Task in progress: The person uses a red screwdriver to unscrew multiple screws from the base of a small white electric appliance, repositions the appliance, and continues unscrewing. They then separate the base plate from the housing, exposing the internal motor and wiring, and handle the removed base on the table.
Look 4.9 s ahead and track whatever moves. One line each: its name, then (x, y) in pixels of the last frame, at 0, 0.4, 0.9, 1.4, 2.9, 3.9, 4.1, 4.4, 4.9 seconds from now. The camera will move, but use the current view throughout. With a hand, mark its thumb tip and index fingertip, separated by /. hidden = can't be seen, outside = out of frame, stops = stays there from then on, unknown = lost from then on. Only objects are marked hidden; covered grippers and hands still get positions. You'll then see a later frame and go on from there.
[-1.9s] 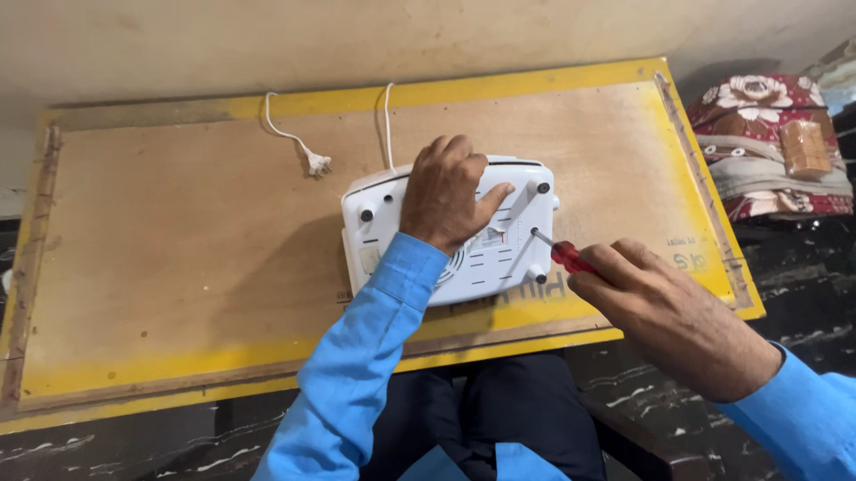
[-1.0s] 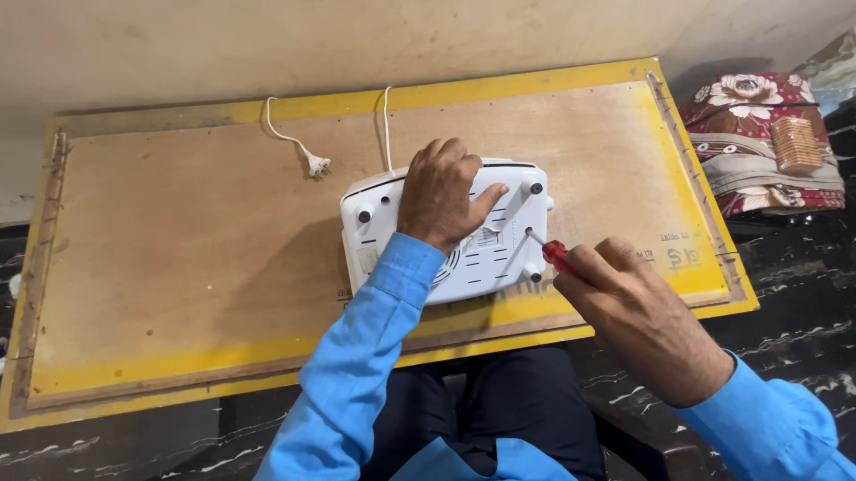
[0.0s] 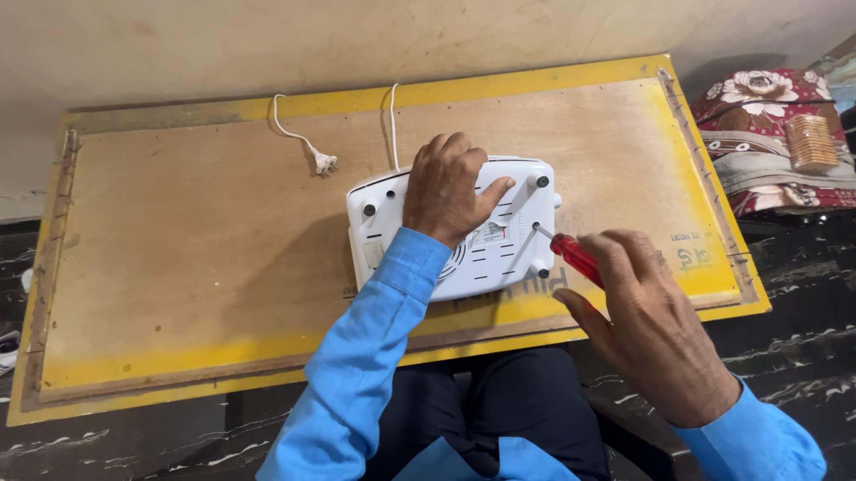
right hand: (570, 293)/(587, 244) (583, 292)/(571, 256) (577, 273)/(583, 253) (571, 268)/(595, 233) (576, 259)/(593, 243) (600, 285)/(570, 248) (593, 282)/(568, 259) (566, 281)/(603, 213) (596, 277)/(572, 256)

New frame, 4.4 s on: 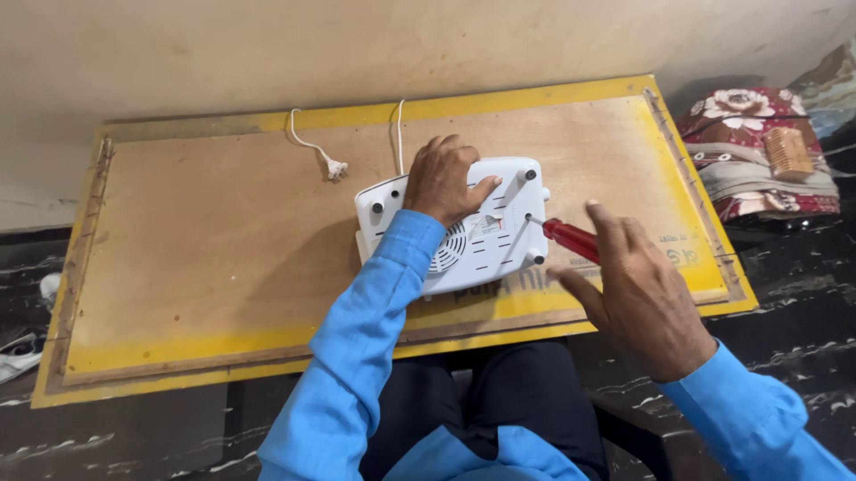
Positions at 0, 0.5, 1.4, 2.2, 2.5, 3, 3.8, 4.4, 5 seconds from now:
right hand: (559, 272)/(591, 209) (587, 270)/(564, 249) (581, 279)/(556, 243) (583, 283)/(557, 248) (564, 270)/(589, 229) (571, 277)/(575, 229) (570, 270)/(590, 245) (570, 274)/(573, 251) (565, 268)/(587, 234)

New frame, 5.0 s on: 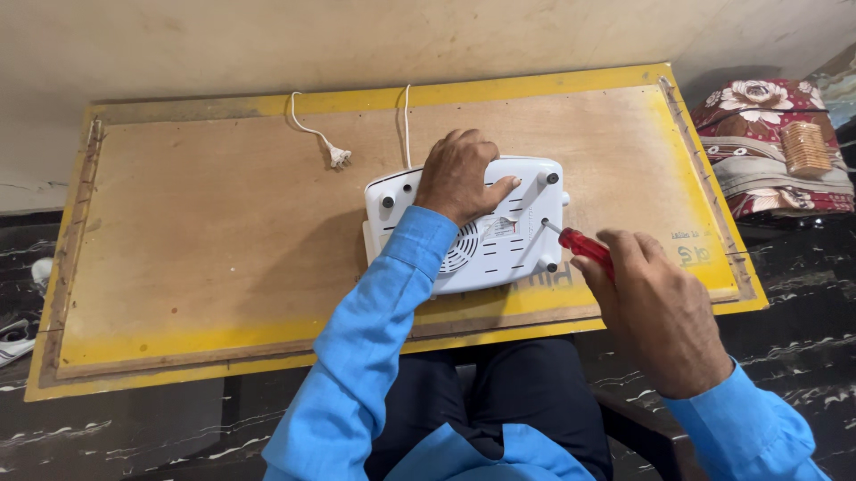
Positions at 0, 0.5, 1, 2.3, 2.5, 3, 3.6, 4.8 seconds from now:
red-handled screwdriver: (575, 242) (572, 243) (654, 255) (569, 239) stops
right hand: (577, 266)/(601, 231) (580, 273)/(581, 249) (692, 274)/(700, 263) (616, 300)/(599, 288) (599, 468)/(563, 447) unknown

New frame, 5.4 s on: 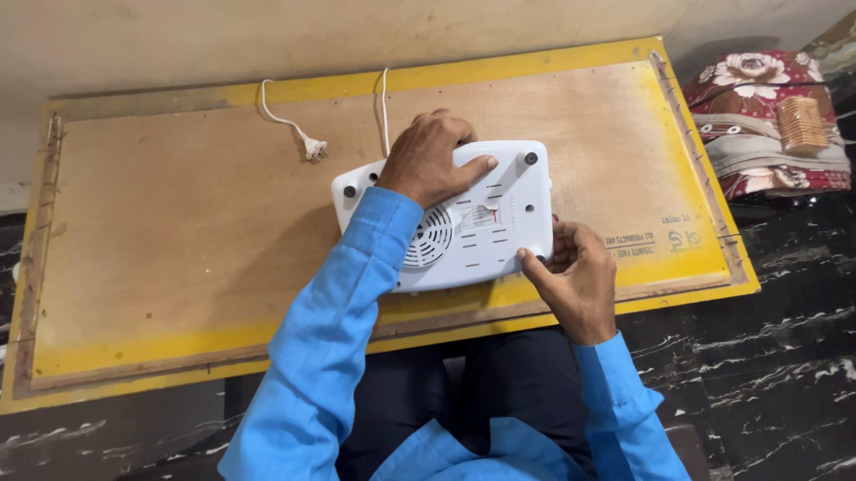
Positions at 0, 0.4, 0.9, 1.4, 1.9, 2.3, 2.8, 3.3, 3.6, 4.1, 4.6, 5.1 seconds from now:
white electric appliance: (444, 216) (448, 214) (450, 215) (453, 215) (458, 202) (460, 189) (456, 190) (455, 192) (458, 189) (460, 190) stops
red-handled screwdriver: (554, 231) (554, 231) (554, 231) (554, 231) (554, 231) (554, 231) (554, 231) (558, 230) (612, 218) (498, 272) (399, 291) (352, 295)
left hand: (492, 163)/(468, 153) (465, 158)/(454, 136) (359, 233)/(343, 219) (369, 236)/(354, 220) (375, 221)/(359, 204) (385, 190)/(364, 179) (378, 189)/(365, 181) (378, 194)/(365, 184) (387, 201)/(365, 175) (393, 207)/(367, 175) (396, 207)/(372, 177) (397, 209)/(375, 179)
right hand: (521, 251)/(547, 232) (525, 248)/(549, 224) (526, 245)/(548, 219) (526, 246)/(548, 221) (533, 231)/(553, 207) (537, 220)/(553, 199) (569, 234)/(588, 214) (566, 235)/(581, 233) (631, 240)/(635, 226) (588, 254)/(631, 221) (496, 265)/(518, 221) (443, 266)/(465, 238)

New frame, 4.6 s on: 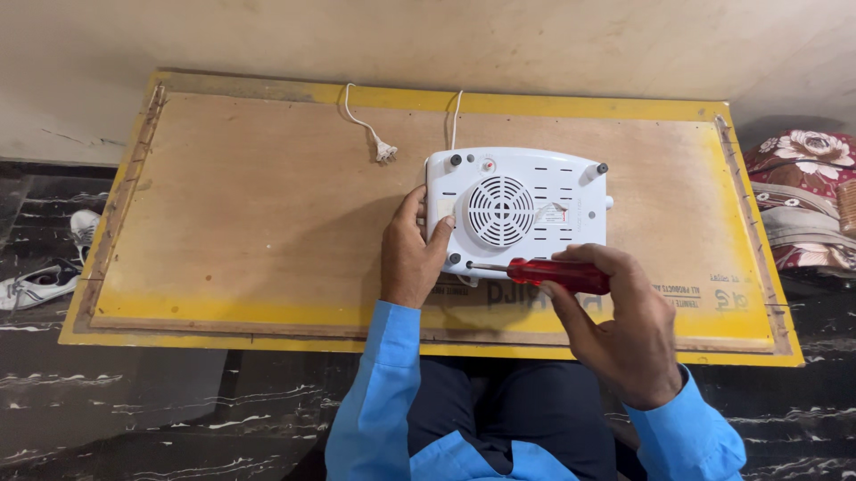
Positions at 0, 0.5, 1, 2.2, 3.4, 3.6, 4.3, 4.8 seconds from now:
red-handled screwdriver: (530, 273) (494, 268) (481, 276) (461, 287) (471, 293) (478, 297) (475, 291) (470, 295)
left hand: (450, 219)/(432, 186) (452, 221)/(436, 189) (455, 223)/(441, 193) (454, 229)/(441, 201) (451, 236)/(438, 207) stops
right hand: (548, 288)/(579, 249) (500, 278)/(526, 256) (512, 298)/(514, 276) (532, 323)/(498, 296) (517, 342)/(488, 304) (502, 333)/(500, 292) (496, 334)/(487, 293) (494, 346)/(479, 308)

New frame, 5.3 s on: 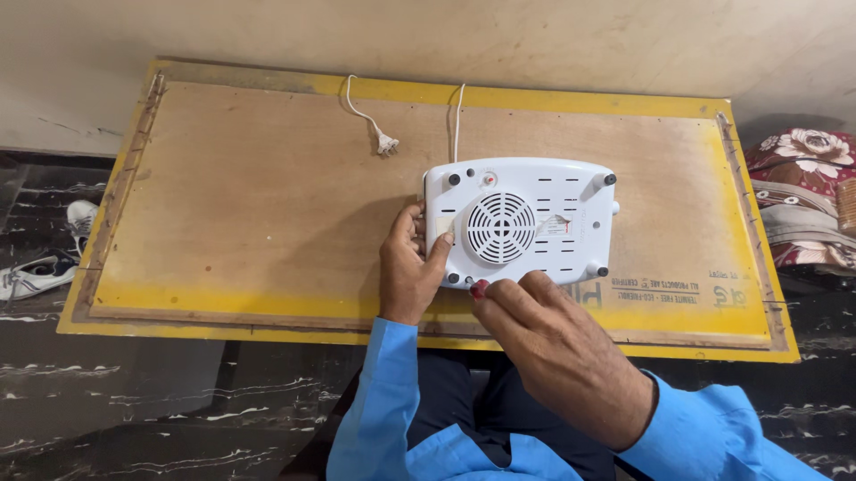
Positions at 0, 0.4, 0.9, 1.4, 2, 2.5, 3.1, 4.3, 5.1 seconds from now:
red-handled screwdriver: (480, 289) (482, 289) (481, 291) (479, 294) (481, 295) (504, 312) (580, 211) (497, 178) (491, 179)
right hand: (509, 340)/(486, 299) (514, 331)/(488, 292) (511, 340)/(489, 303) (501, 344)/(484, 306) (495, 342)/(484, 303) (535, 351)/(521, 326) (605, 228)/(620, 200) (491, 187)/(520, 172) (514, 194)/(500, 177)

